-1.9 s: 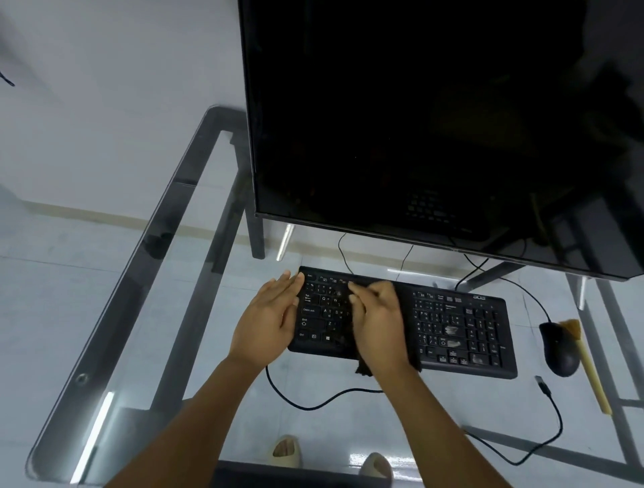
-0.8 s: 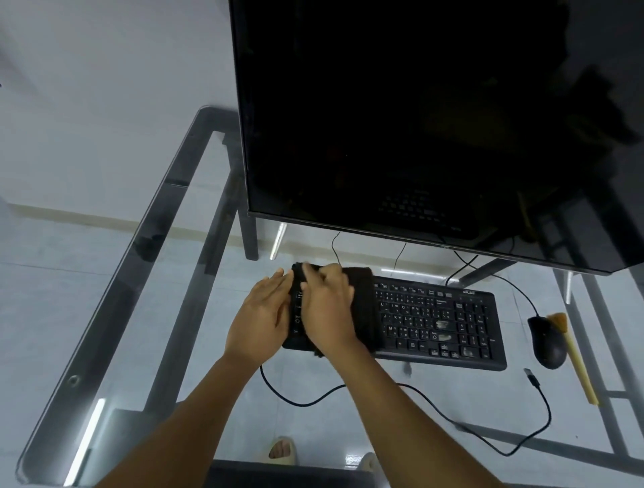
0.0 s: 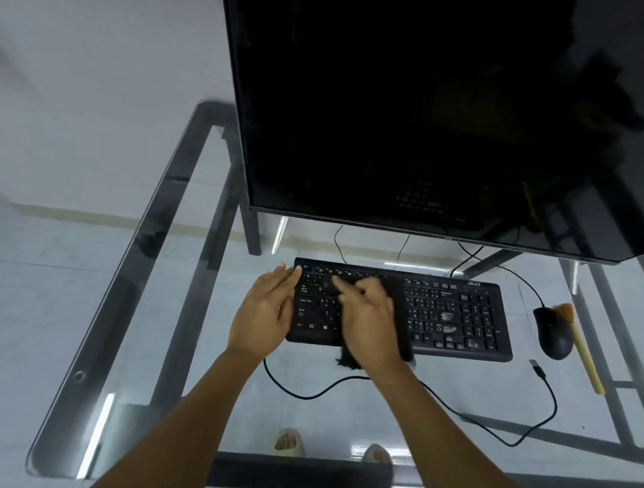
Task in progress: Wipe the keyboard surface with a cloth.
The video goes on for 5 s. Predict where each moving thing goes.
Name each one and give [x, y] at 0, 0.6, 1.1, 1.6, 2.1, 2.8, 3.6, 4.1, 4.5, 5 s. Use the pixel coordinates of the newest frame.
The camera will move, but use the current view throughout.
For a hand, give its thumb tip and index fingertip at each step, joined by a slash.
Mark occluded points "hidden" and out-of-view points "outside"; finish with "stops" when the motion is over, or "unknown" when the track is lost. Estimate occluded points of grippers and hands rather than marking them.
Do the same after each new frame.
black cleaning cloth: [392, 322] [377, 330] [407, 330] [385, 321] [409, 304] [420, 313] [388, 318] [391, 308] [419, 315] [452, 371]
left hand: [289, 293]/[296, 268] [308, 277]/[310, 254] [308, 278]/[311, 255] [308, 279]/[300, 243] [308, 280]/[302, 246] [303, 278]/[307, 253] [298, 275]/[307, 254] [299, 274]/[307, 254] [294, 273]/[303, 253] [401, 288]/[401, 267]
right hand: [347, 303]/[338, 279] [319, 340]/[315, 315] [351, 339]/[334, 327] [326, 303]/[321, 286] [368, 277]/[366, 259] [376, 293]/[376, 273] [323, 321]/[313, 298] [343, 292]/[335, 273] [371, 298]/[368, 274] [384, 345]/[403, 352]

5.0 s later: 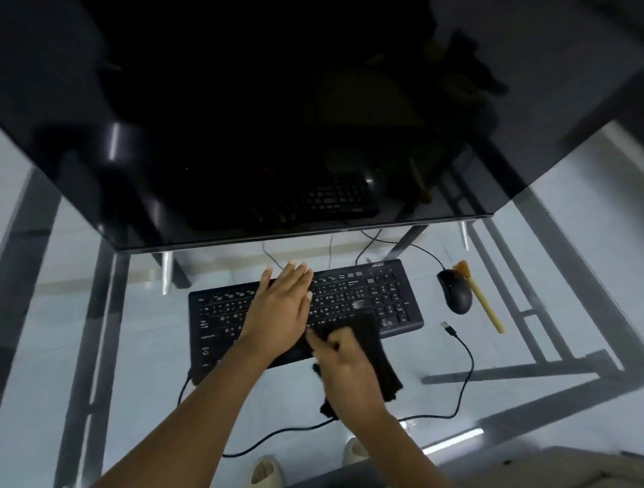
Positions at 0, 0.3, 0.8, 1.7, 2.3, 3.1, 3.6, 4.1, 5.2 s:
black cleaning cloth: [370, 360] [424, 350] [434, 338] [419, 296] [406, 303] [414, 343] [425, 315] [414, 303] [405, 320]
left hand: [309, 292]/[309, 269] [324, 295]/[319, 270] [328, 297]/[323, 272] [326, 297]/[322, 273] [328, 297]/[319, 263] stops
right hand: [302, 355]/[324, 355] [375, 315]/[371, 307] [392, 299]/[401, 311] [381, 273]/[370, 260] [357, 285]/[352, 277] [364, 318]/[357, 307] [391, 284]/[383, 270] [371, 276]/[371, 258] [365, 324]/[357, 312]

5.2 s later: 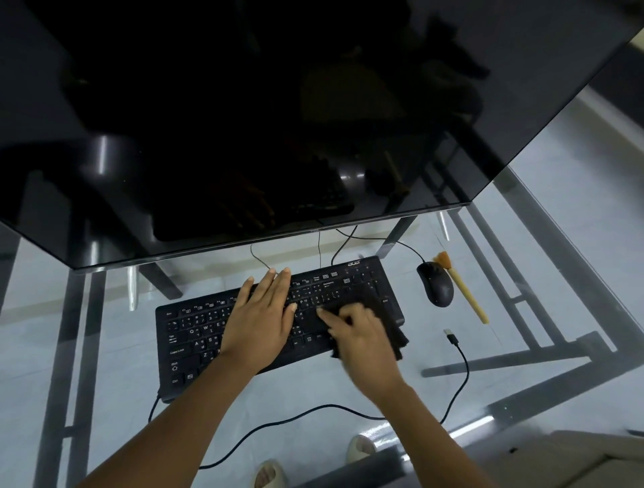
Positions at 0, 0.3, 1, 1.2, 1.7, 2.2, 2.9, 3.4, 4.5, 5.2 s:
black cleaning cloth: [376, 318] [384, 341] [383, 295] [396, 297] [285, 328] [303, 304] [235, 326] [256, 330] [294, 300] [410, 307]
left hand: [293, 302]/[285, 272] [294, 302]/[285, 272] [293, 304]/[287, 274] [279, 302]/[274, 277] [178, 334]/[173, 302] [178, 335]/[161, 297] [149, 344]/[137, 305] [160, 343]/[154, 307] [175, 329]/[163, 303] [313, 310]/[302, 281]
right hand: [336, 326]/[327, 315] [329, 340]/[341, 333] [342, 280]/[337, 263] [365, 272]/[365, 257] [224, 343]/[211, 333] [262, 296]/[259, 275] [173, 350]/[161, 331] [219, 373]/[195, 357] [246, 319]/[225, 298] [373, 288]/[368, 270]

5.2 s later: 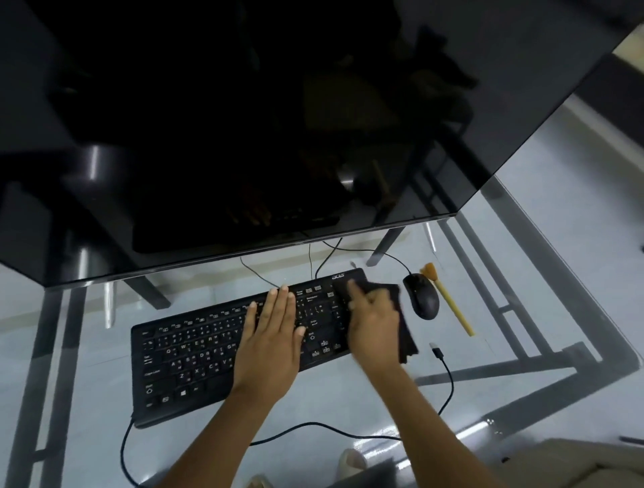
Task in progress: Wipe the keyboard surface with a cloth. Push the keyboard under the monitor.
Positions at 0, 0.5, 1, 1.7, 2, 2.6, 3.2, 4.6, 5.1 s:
black cleaning cloth: [396, 320] [352, 335] [387, 331] [511, 290] [496, 288] [504, 290] stops
black keyboard: [262, 344] [262, 344] [262, 344] [262, 344] [262, 344] [262, 344] [272, 335] [247, 285] [256, 280]
black computer mouse: [422, 296] [422, 296] [422, 296] [422, 296] [422, 296] [422, 296] [422, 296] [422, 296] [407, 275]
left hand: [299, 324]/[288, 294] [330, 315]/[305, 284] [392, 309]/[393, 297] [499, 271]/[491, 250] [498, 293]/[488, 261] [296, 312]/[273, 288] [155, 377]/[147, 391] [151, 318]/[127, 320] [346, 296]/[331, 275]
right hand: [359, 301]/[355, 282] [381, 318]/[378, 316] [404, 303]/[406, 308] [542, 266]/[539, 260] [514, 283]/[514, 267] [380, 297]/[381, 272] [367, 318]/[377, 320] [351, 272]/[362, 256] [402, 292]/[406, 267]

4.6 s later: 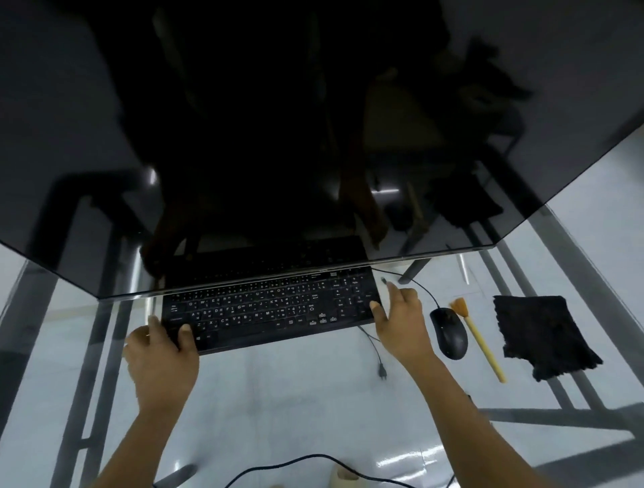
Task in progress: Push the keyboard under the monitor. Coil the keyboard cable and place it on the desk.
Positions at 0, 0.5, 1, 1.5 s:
black computer mouse: [449, 333] [433, 310] [439, 271] [447, 277]
left hand: [182, 333]/[162, 334] [366, 329]/[353, 305] [370, 321]/[356, 295] [293, 363]/[282, 347]
right hand: [374, 303]/[387, 287] [427, 328]/[433, 301] [431, 284]/[442, 266] [392, 327]/[396, 303]

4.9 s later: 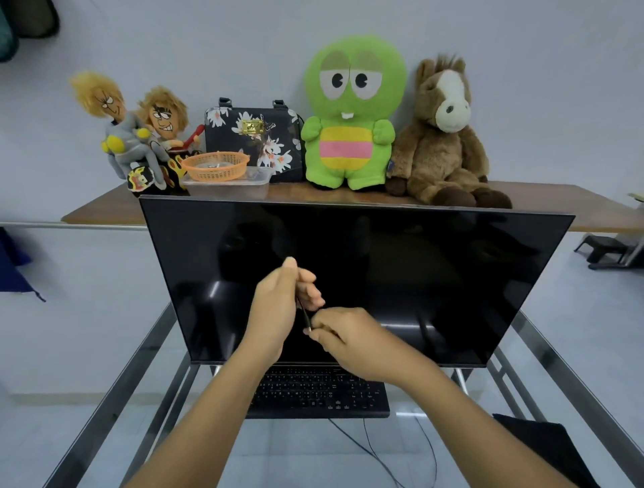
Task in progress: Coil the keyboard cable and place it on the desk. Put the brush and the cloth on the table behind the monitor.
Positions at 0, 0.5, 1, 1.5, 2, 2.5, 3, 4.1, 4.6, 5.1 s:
black cleaning cloth: [551, 451] [551, 451] [551, 451] [551, 451] [551, 451] [551, 451] [551, 451] [551, 451] [551, 451] [557, 371]
black USB cable: [305, 314] [341, 349] [411, 396] [413, 402] [410, 382] [424, 402] [416, 393] [408, 372] stops
left hand: [294, 259]/[315, 281] [349, 304]/[356, 367] [401, 384]/[406, 399] [404, 382]/[411, 398] [399, 363]/[403, 376] [413, 399]/[408, 410] [408, 399]/[405, 407] [393, 407]/[392, 385] [404, 410]/[395, 388] [483, 422]/[461, 425]
right hand: [309, 330]/[313, 337] [339, 339]/[337, 334] [412, 377]/[415, 386] [414, 373]/[422, 393] [415, 369]/[408, 385] [428, 382]/[426, 396] [429, 403]/[425, 409] [403, 386]/[408, 390] [421, 402]/[417, 385] [551, 435]/[562, 426]

